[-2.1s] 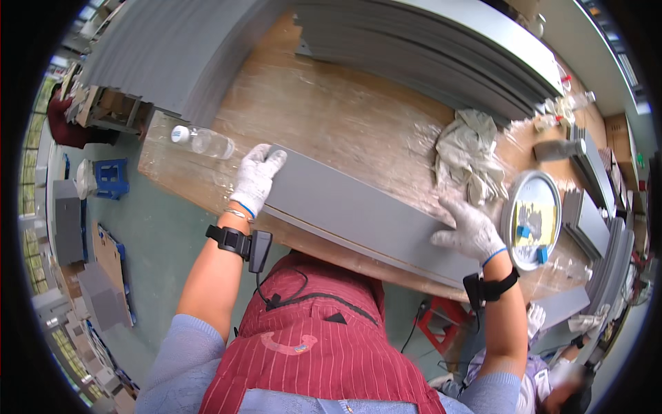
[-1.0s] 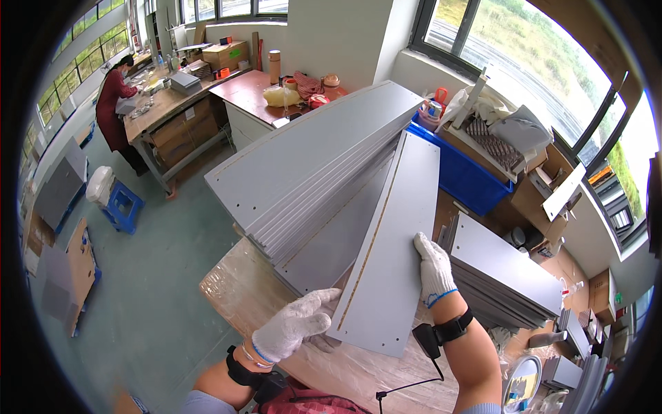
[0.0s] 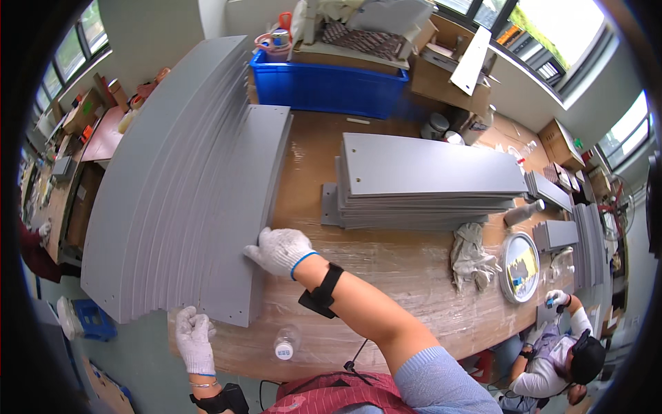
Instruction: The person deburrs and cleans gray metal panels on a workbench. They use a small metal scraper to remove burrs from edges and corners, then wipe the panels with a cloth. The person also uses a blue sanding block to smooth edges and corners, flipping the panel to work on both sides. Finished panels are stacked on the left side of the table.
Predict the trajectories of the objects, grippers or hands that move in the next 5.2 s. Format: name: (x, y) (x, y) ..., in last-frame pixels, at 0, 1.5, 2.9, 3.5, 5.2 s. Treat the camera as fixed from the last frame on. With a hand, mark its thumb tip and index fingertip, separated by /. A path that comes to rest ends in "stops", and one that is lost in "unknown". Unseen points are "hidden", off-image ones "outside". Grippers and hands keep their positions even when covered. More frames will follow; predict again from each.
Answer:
long gray panel: (246, 207) (257, 224) stops
long gray panel: (440, 166) (452, 178) (419, 332) stops
off-white cloth rag: (471, 257) (443, 291) (489, 338) (499, 331) (405, 261)
left hand: (203, 317)/(192, 308) (343, 204)/(344, 207) (322, 343)/(314, 333) (321, 343)/(312, 331) (323, 348)/(313, 339)
right hand: (249, 249)/(270, 244) (434, 312)/(438, 306) (501, 321)/(499, 317) (509, 316)/(509, 319) (485, 254)/(484, 251)

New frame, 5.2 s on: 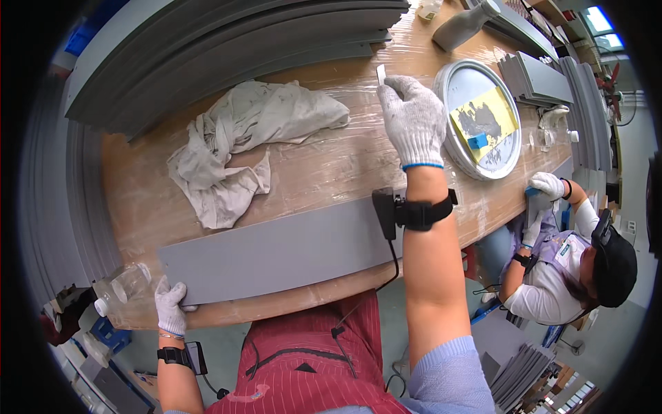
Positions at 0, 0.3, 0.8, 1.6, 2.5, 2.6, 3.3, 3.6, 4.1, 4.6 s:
small metal scraper blade: (382, 76) (374, 73) (385, 92) (423, 205) (424, 193) (421, 197) (414, 213) (402, 211) (419, 228) (440, 232)
right hand: (376, 87)/(381, 83) (380, 83)/(383, 79) (385, 105)/(389, 100) (419, 212)/(428, 202) (419, 203)/(425, 192) (417, 206)/(424, 195) (404, 224)/(411, 212) (400, 224)/(408, 212) (417, 237)/(424, 226) (436, 240)/(444, 230)

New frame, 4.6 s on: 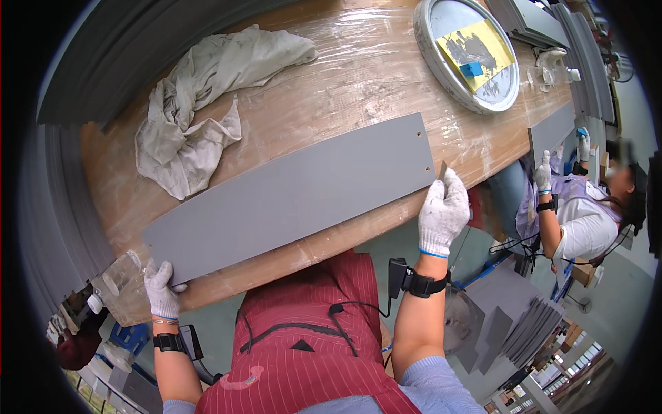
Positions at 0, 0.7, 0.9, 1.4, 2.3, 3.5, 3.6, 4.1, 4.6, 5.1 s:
long gray panel: (290, 197) (288, 192) (288, 194) (288, 193) (281, 197) (214, 231) (211, 232) (218, 227) (252, 209) (287, 230)
small metal scraper blade: (443, 171) (399, 180) (410, 186) (414, 186) (223, 210) (166, 243) (167, 268) (203, 247) (392, 183) (307, 245)
left hand: (168, 261)/(163, 249) (165, 260)/(161, 247) (166, 261)/(162, 249) (167, 259)/(164, 248) (148, 257)/(171, 242) (150, 253)/(183, 235) (148, 254)/(183, 234) (134, 258)/(181, 237) (144, 253)/(174, 242) (195, 290)/(189, 267)
right hand: (440, 181)/(447, 170) (398, 194)/(405, 178) (407, 200)/(413, 185) (412, 199)/(419, 185) (239, 223)/(226, 204) (180, 255)/(166, 243) (181, 275)/(165, 269) (216, 257)/(200, 248) (387, 195)/(392, 182) (312, 254)/(311, 253)

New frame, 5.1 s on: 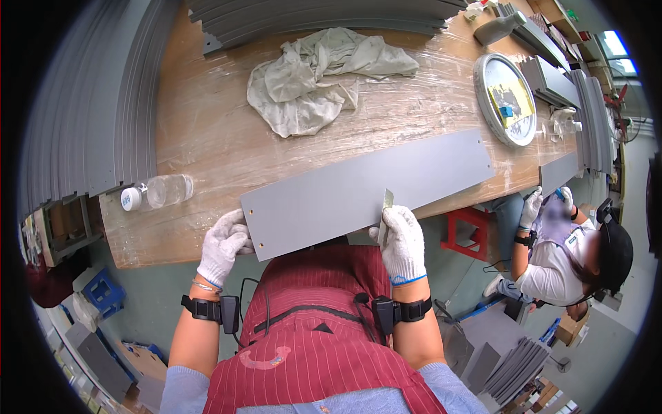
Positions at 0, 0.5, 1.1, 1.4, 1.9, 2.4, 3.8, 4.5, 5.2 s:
long gray panel: (372, 188) (359, 152) (358, 169) (359, 169) (357, 170) (364, 170) (363, 161) (361, 163) (358, 166)
small metal scraper blade: (387, 203) (342, 165) (466, 153) (433, 146) (467, 128) hidden hidden (360, 184) (438, 180)
left hand: (246, 234)/(244, 213) (241, 200)/(246, 181) (242, 179)/(243, 171) (236, 185)/(236, 177) (233, 188)/(231, 179) (208, 175)/(235, 171) (204, 171)/(253, 161) (237, 176)/(249, 169) (236, 179)/(245, 169)
right hand: (390, 211)/(387, 211) (350, 177)/(357, 174) (465, 158)/(468, 154) (436, 155)/(442, 144) (468, 133)/(470, 129) (274, 197)/(265, 183) (274, 232)/(261, 219) (362, 196)/(363, 183) (436, 186)/(441, 179)

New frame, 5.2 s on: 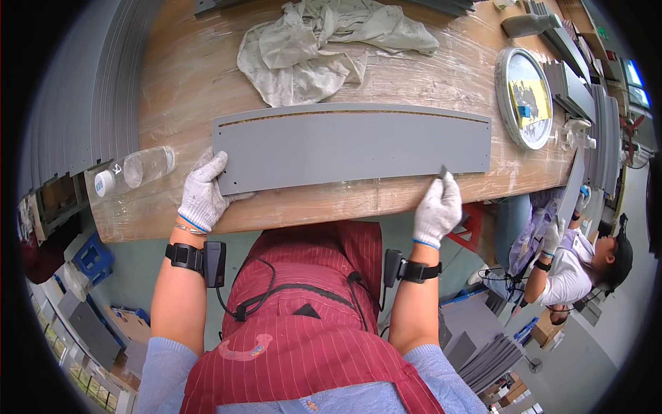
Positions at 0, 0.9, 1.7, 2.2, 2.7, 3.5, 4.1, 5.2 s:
long gray panel: (357, 145) (340, 141) (348, 139) (356, 144) (376, 143) (353, 143) stops
off-white cloth rag: (316, 47) (316, 47) (370, 99) (474, 171) (367, 122) (484, 146) (485, 152) (414, 129)
small metal scraper blade: (443, 172) hidden (443, 58) stops
clear plastic bottle with white cap: (139, 169) (139, 169) (139, 169) (139, 169) (139, 169) (138, 171) (289, 109) (152, 107)
left hand: (221, 152)/(232, 139) (192, 147)/(231, 145) (213, 143)/(247, 137) (230, 154)/(239, 140) (225, 161)/(229, 145) (151, 181)/(126, 174) (261, 117)/(279, 96) (180, 135)/(159, 127)
right hand: (439, 179)/(445, 171) (427, 31)/(449, 14) (351, 112)/(386, 84) (483, 159)/(485, 154) (327, 128)/(337, 102) (470, 127)/(479, 123) (469, 127)/(480, 123) (400, 112)/(404, 101)

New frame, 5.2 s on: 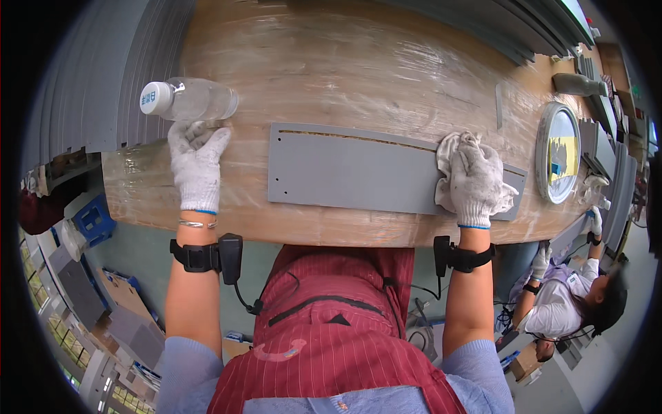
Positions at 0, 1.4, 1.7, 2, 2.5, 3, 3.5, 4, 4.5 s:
long gray panel: (403, 174) (403, 174) (420, 174) (412, 180) (425, 183) (422, 183) (409, 193) (402, 191) (401, 195)
off-white cloth rag: (460, 171) (375, 203) (381, 162) (482, 201) (398, 171) (512, 242) (489, 218) (486, 53) (486, 53)
left hand: (223, 129)/(198, 113) (274, 199)/(274, 191) (284, 157)/(278, 148) (272, 161)/(265, 154) (257, 154)/(252, 152) (252, 154)/(248, 154) (248, 191)/(240, 198) (248, 204)/(229, 202) (244, 215)/(232, 218)
right hand: (453, 155)/(458, 144) (318, 247)/(309, 237) (317, 169)/(324, 138) (469, 167)/(478, 153) (390, 179)/(397, 150) (531, 222)/(531, 218) (523, 187)/(518, 182) (555, 159)/(568, 160) (556, 172)/(562, 173)

